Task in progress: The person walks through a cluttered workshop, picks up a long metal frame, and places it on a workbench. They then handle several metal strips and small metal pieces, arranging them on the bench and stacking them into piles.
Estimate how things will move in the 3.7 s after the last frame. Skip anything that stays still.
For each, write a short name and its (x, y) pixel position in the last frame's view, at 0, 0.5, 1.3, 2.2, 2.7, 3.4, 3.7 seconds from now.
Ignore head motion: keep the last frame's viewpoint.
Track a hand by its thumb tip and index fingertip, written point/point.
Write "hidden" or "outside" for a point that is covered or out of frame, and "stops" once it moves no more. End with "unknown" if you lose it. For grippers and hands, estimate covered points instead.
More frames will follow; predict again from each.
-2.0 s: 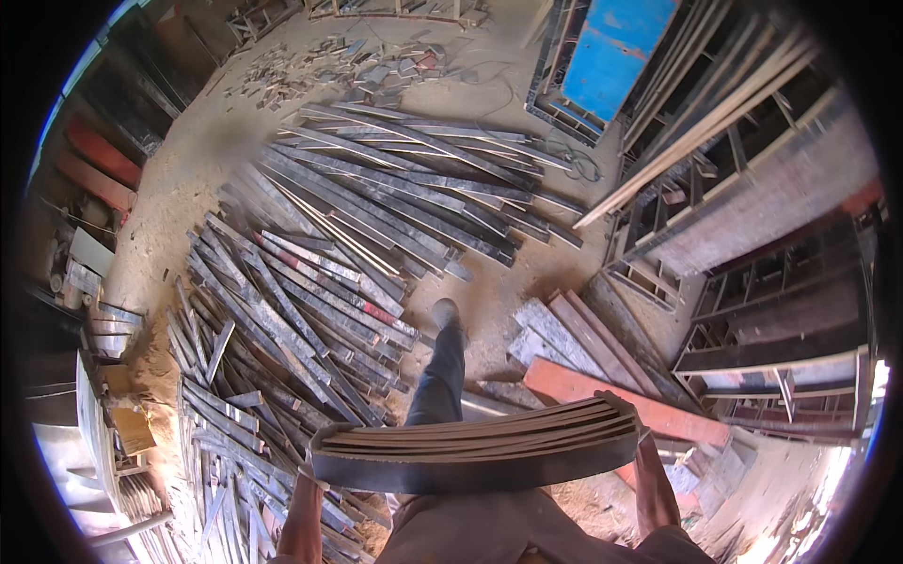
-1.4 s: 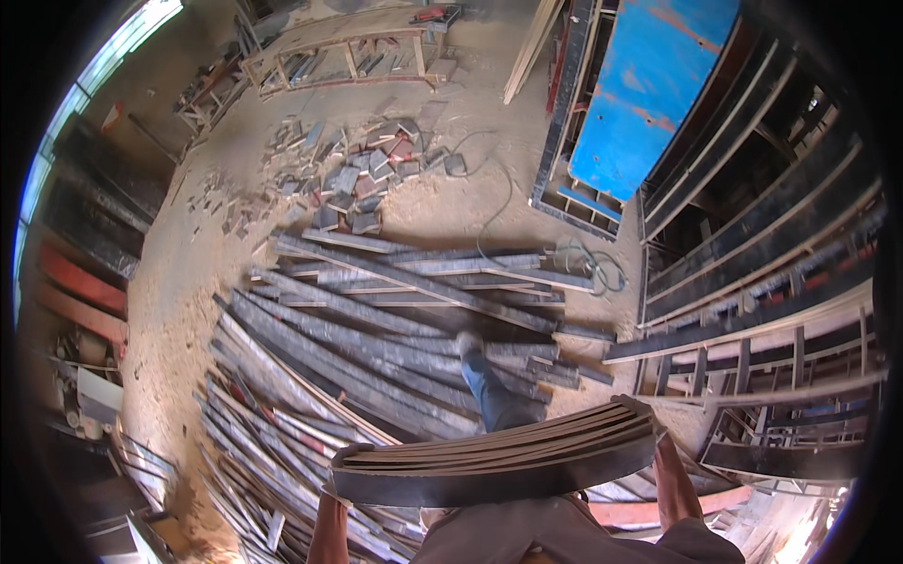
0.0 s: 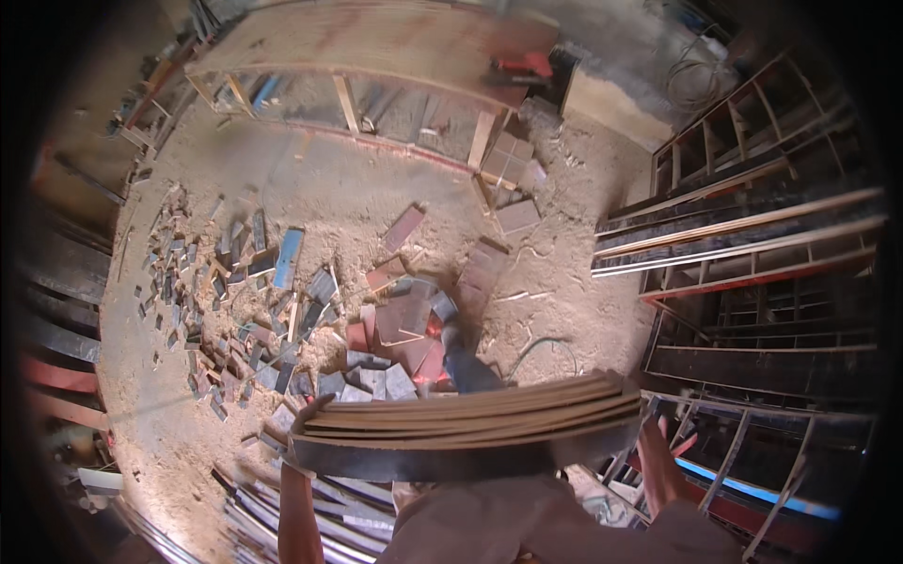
stack of short black plywood strips: (468, 430) (417, 223) (397, 189) (436, 162) (459, 140) stops
left hand: (320, 411)/(330, 395) (311, 177)/(328, 188) (419, 134)/(419, 146) (460, 111)/(462, 112) (474, 118)/(476, 128) (472, 121)/(474, 129) (470, 128)/(459, 137)
right hand: (625, 378)/(601, 367) (573, 261)/(555, 259) (407, 290)/(408, 289) (438, 215)/(435, 210) (469, 169)/(460, 184) (459, 168)/(456, 172) (437, 175)/(439, 179)

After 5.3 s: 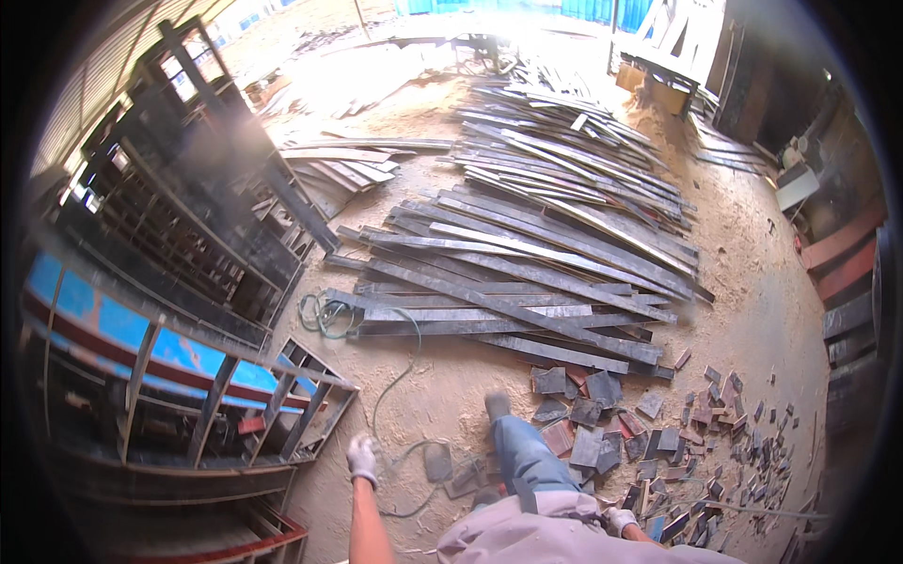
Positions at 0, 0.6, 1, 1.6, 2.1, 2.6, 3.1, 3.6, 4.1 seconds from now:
left hand: (364, 439)/(365, 433) (419, 371)/(418, 382) (370, 213)/(367, 220) (395, 193)/(394, 203) (364, 112)/(363, 116) (362, 119)/(363, 124) (343, 104)/(344, 107) (325, 82)/(324, 85) (313, 90)/(313, 93)
right hand: (606, 507)/(604, 514) (519, 213)/(517, 223) (526, 242)/(534, 250) (465, 95)/(465, 103) (467, 125)/(476, 135) (432, 88)/(435, 95) (405, 77)/(404, 81) (382, 78)/(380, 79) (387, 75)/(385, 81)

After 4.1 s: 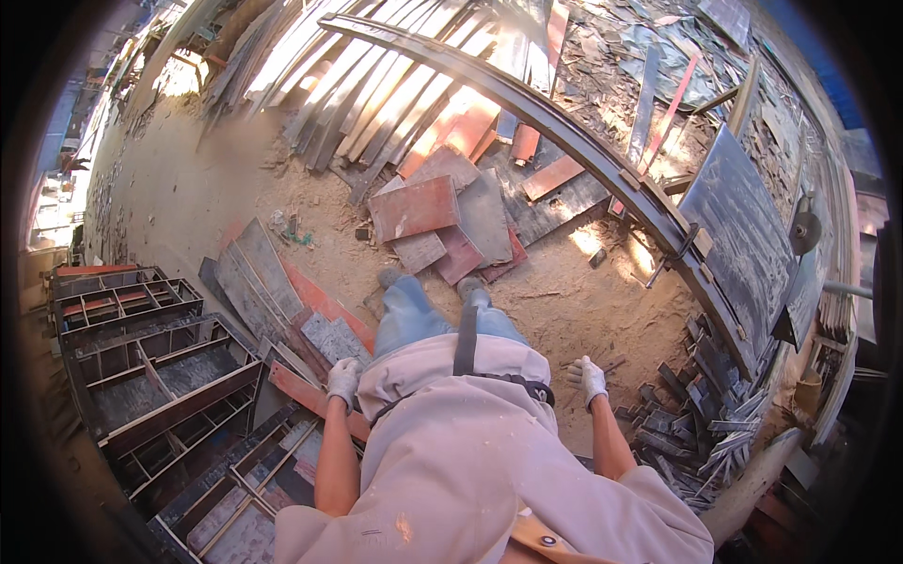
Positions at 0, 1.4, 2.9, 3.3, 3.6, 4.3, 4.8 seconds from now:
metal C-clamp: (683, 250) (683, 250) (675, 253) (667, 264) (663, 256) (664, 251) (670, 250)
left hand: (354, 362)/(354, 357) (345, 301)/(350, 302) (603, 217)/(612, 173) (645, 238)/(662, 220) (635, 228)/(649, 216) (630, 223)/(645, 212) (628, 217)/(643, 206)
right hand: (584, 356)/(572, 362) (541, 361)/(531, 367) (647, 303)/(621, 306) (633, 303)/(619, 291) (614, 289)/(618, 291) (615, 290)/(613, 287) (625, 290)/(614, 286)

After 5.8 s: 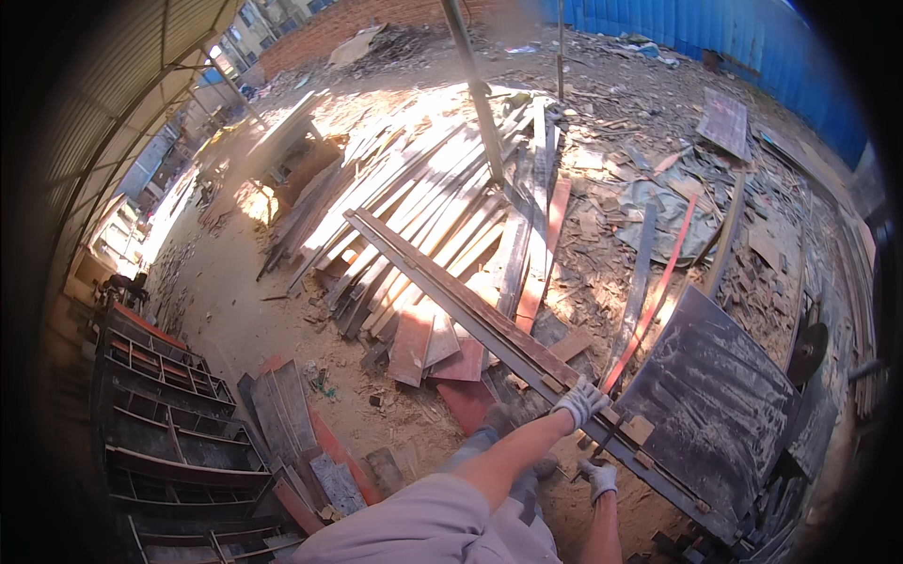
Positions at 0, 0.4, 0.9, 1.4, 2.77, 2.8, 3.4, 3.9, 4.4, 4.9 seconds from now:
metal C-clamp: (607, 437) (589, 432) (586, 429) (586, 430) (591, 432) (591, 432) (592, 432) (583, 434) (591, 436) (593, 435)
left hand: (587, 411)/(604, 398) (566, 417)/(591, 392) (588, 413)/(594, 399) (592, 413)/(600, 400) (595, 419)/(607, 407) stops
right hand: (579, 461)/(584, 463) (572, 455)/(569, 454) (574, 452)/(567, 454) (577, 453)/(566, 459) (582, 457)/(575, 456) (582, 457)/(575, 456) (583, 456)/(577, 455) (565, 469)/(557, 470) (553, 481)/(573, 476) (573, 477)/(555, 472)

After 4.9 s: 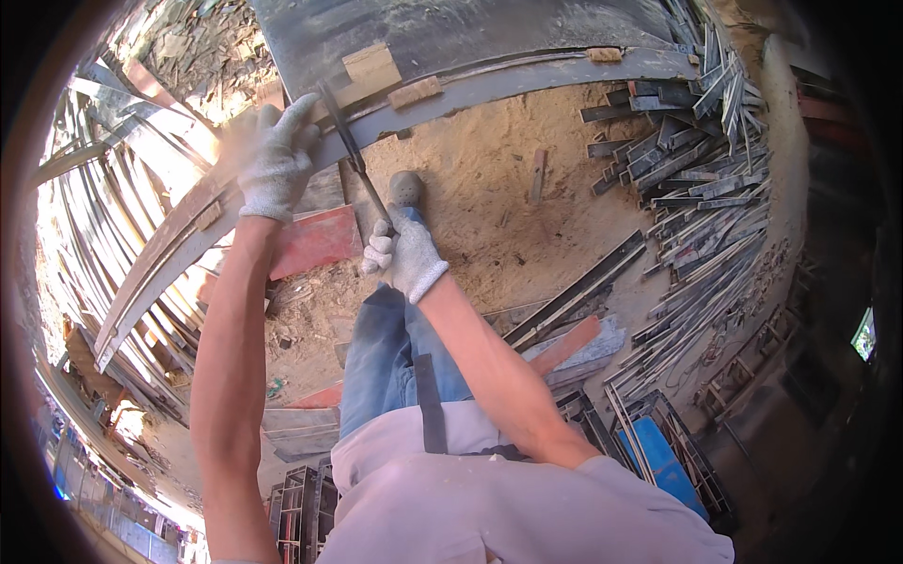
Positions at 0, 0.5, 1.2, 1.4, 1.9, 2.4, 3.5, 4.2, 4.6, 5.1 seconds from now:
metal C-clamp: (348, 144) (346, 145) (348, 147) (349, 145) (348, 147) (347, 147) (326, 149) (335, 151) (336, 151) (342, 154)
right hand: (397, 201)/(375, 224) (382, 204)/(364, 223) (389, 214)/(378, 227) (343, 252)/(398, 192) (397, 178)/(362, 198) (377, 206)/(377, 213) (379, 165)/(352, 187) (373, 166)/(345, 185) (368, 196)/(355, 198) (353, 195)/(353, 206)

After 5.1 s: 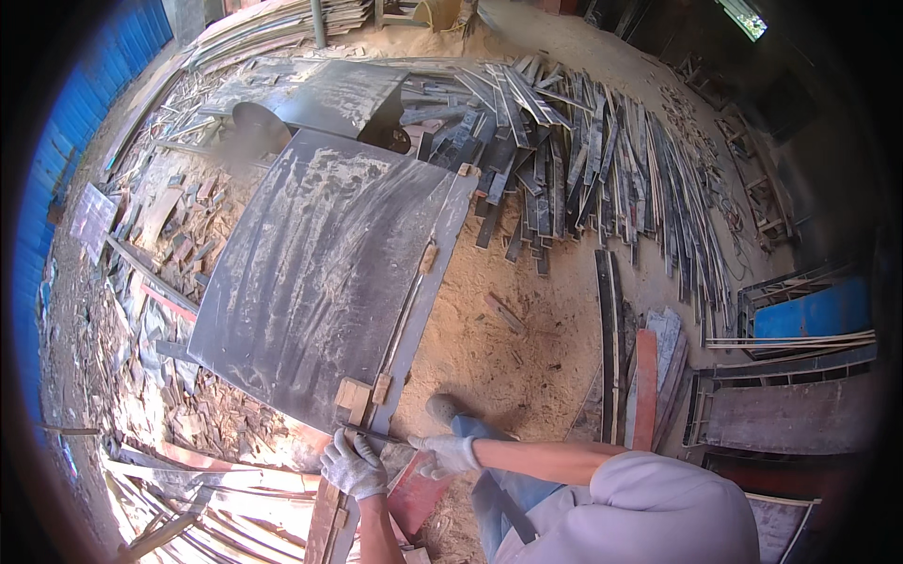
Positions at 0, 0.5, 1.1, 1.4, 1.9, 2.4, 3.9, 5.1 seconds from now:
metal C-clamp: (381, 437) (376, 435) (387, 382) (367, 346) hidden hidden hidden hidden
left hand: (356, 439)/(340, 434) (357, 438)/(338, 433) (360, 423)/(326, 421) (462, 551)/(464, 542) (590, 532)/(594, 529) outside unknown
right hand: (409, 450)/(416, 454) (408, 442)/(407, 448) (435, 420)/(438, 415) (494, 389)/(500, 380) (453, 459)/(445, 454) outside unknown

